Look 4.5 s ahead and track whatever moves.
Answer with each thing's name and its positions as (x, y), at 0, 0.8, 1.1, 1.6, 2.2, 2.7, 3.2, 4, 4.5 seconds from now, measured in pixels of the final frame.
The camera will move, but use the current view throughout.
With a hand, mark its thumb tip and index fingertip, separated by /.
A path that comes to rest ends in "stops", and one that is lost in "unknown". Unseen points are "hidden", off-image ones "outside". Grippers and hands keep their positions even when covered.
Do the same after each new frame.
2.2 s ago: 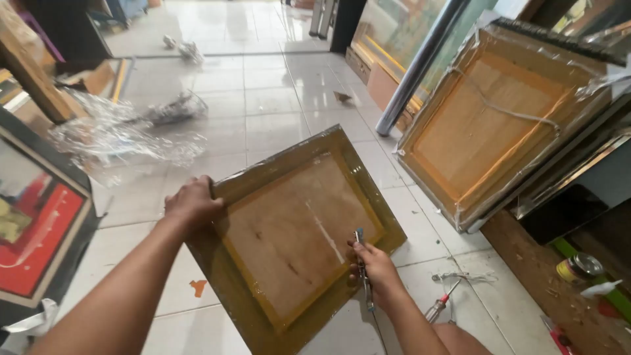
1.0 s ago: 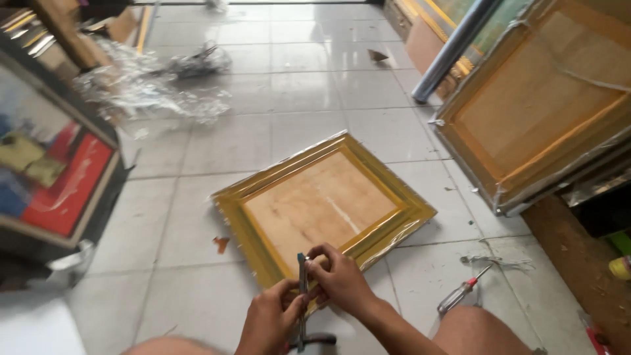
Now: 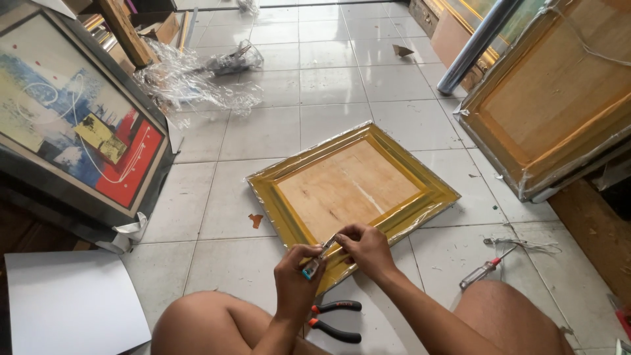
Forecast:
small metal stapler with blue tips: (317, 260) (290, 253) (175, 318) outside outside outside outside outside outside
left hand: (326, 263)/(321, 253) (301, 261)/(298, 252) (199, 316)/(200, 309) outside outside outside outside outside outside
right hand: (338, 239)/(338, 239) (300, 261)/(295, 258) (243, 302)/(232, 295) outside outside outside outside outside outside

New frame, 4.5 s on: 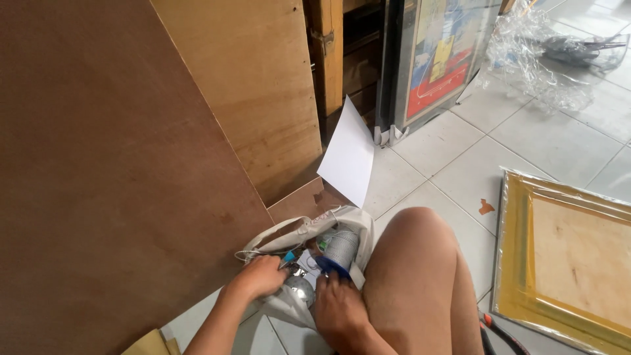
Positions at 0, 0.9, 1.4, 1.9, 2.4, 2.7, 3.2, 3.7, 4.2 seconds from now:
small metal stapler with blue tips: (287, 260) (274, 277) (273, 265) (261, 257) (260, 237) (279, 231) (298, 206) (329, 225) (324, 253)
white cloth tool bag: (311, 268) (310, 272) (312, 275) (305, 271) (305, 275) (307, 273) (307, 277) (306, 281) (306, 271)
blue spool of white string: (339, 252) (339, 252) (339, 252) (339, 252) (339, 252) (342, 255) (314, 254) (293, 282) (279, 272)
roll of brown tape: (298, 292) (298, 292) (289, 315) (273, 284) (273, 284) (273, 284) (273, 284) hidden hidden
left hand: (284, 271)/(276, 274) (268, 291)/(262, 290) (269, 279)/(263, 281) (258, 268)/(253, 272) (263, 245)/(262, 245) (280, 239)/(274, 244) (302, 215)/(295, 224) (329, 236)/(322, 242) (317, 273)/(309, 270)
right hand: (320, 295)/(328, 277) (329, 293)/(334, 290) (323, 311)/(319, 311) (319, 302)/(313, 302) (301, 252)/(296, 241) (337, 231)/(366, 235) (331, 229)/(320, 231) (343, 247)/(340, 246) (351, 227)/(350, 230)

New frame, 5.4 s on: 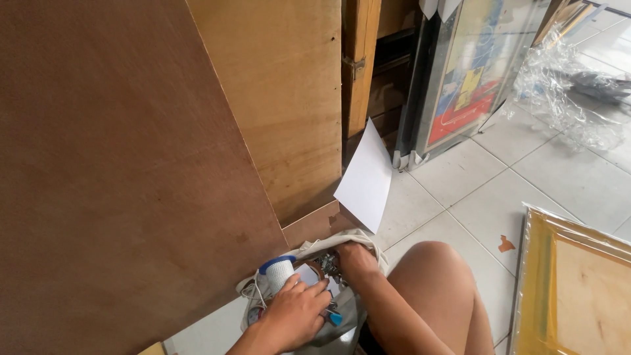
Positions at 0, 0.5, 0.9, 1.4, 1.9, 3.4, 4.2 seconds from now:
small metal stapler with blue tips: (331, 318) (331, 313) (370, 272) outside outside outside outside
white cloth tool bag: (311, 291) (312, 289) (357, 292) (466, 267) hidden hidden hidden
blue spool of white string: (281, 278) (282, 277) (300, 280) hidden hidden hidden hidden
left hand: (319, 317)/(323, 304) (319, 314)/(322, 302) (369, 283)/(372, 266) outside outside outside outside
right hand: (342, 258)/(338, 252) (336, 259)/(339, 254) (435, 289)/(423, 274) outside outside outside outside

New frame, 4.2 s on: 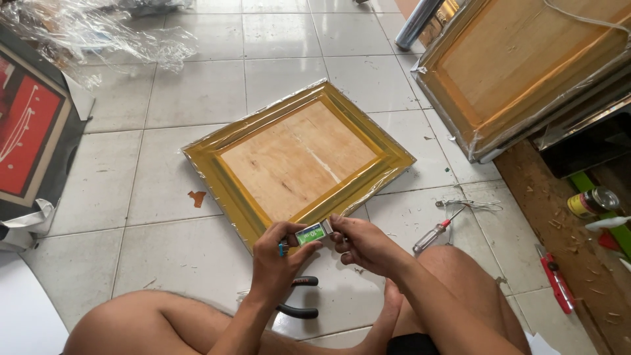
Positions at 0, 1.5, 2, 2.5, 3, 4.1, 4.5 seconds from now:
small metal stapler with blue tips: (284, 248) (282, 252) (276, 248) (277, 251) (276, 239) (289, 232) (289, 233)
small green staple box: (311, 235) (311, 236) (308, 233) (307, 232) (327, 215) hidden hidden
left hand: (320, 247)/(307, 231) (318, 242)/(312, 235) (312, 238)/(311, 232) (314, 239)/(310, 230) (313, 240)/(305, 219) (307, 237)/(306, 225) (307, 237)/(306, 225)
right hand: (335, 214)/(330, 231) (328, 225)/(331, 225) (329, 236)/(328, 232) (327, 235)/(322, 222) (346, 207)/(336, 210) (323, 227)/(316, 213) (324, 229)/(319, 221)

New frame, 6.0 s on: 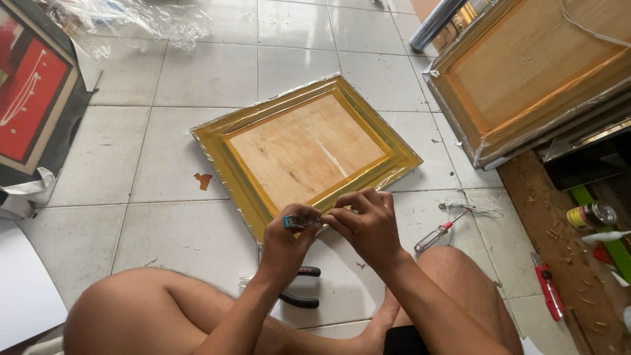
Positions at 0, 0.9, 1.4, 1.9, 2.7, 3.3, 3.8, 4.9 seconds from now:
small metal stapler with blue tips: (299, 222) (295, 220) (295, 220) (294, 219) (315, 224) (312, 238) (365, 226) (363, 228)
left hand: (319, 226)/(319, 214) (320, 225)/(318, 212) (321, 224)/(318, 213) (319, 224)/(316, 211) (328, 231)/(327, 222) (309, 212)/(314, 214) (248, 208)/(232, 206) (239, 202)/(231, 183)
right hand: (325, 214)/(331, 216) (327, 210)/(333, 212) (324, 210)/(330, 214) (329, 219)/(316, 219) (365, 194)/(358, 189) (307, 245)/(311, 210) (365, 207)/(365, 203) (359, 204)/(360, 212)

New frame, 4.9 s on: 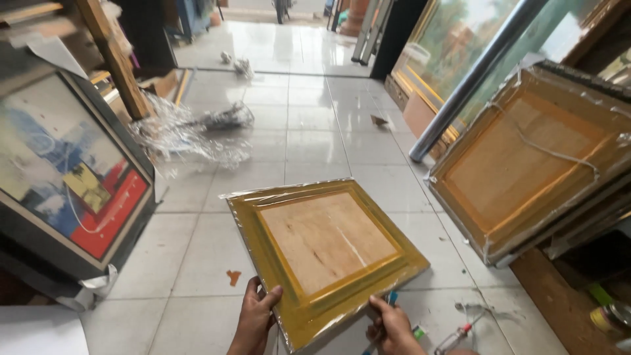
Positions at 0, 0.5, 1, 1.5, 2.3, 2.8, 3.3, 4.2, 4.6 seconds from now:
gold picture frame wrapped in plastic: (327, 247) (352, 224) (353, 246) (356, 250) (353, 247) (351, 245) (355, 249) (356, 251) (342, 243)
small metal stapler with blue tips: (383, 320) (410, 199) (360, 195) (350, 209) (358, 214) (365, 195) (351, 209) (355, 204) (384, 212)
left hand: (278, 290)/(270, 275) (257, 276)/(250, 247) (260, 302)/(259, 271) (305, 213)/(312, 189) (333, 191)/(323, 196) (329, 192)/(313, 206) (336, 203)/(317, 215) (345, 210)/(324, 207) (345, 176)/(322, 188)
right hand: (377, 296)/(379, 304) (387, 193)/(396, 177) (364, 193)/(346, 173) (349, 195)/(338, 185) (351, 196)/(347, 198) (369, 202)/(357, 200) (359, 217)/(355, 222) (364, 205)/(359, 225) (401, 193)/(370, 201)

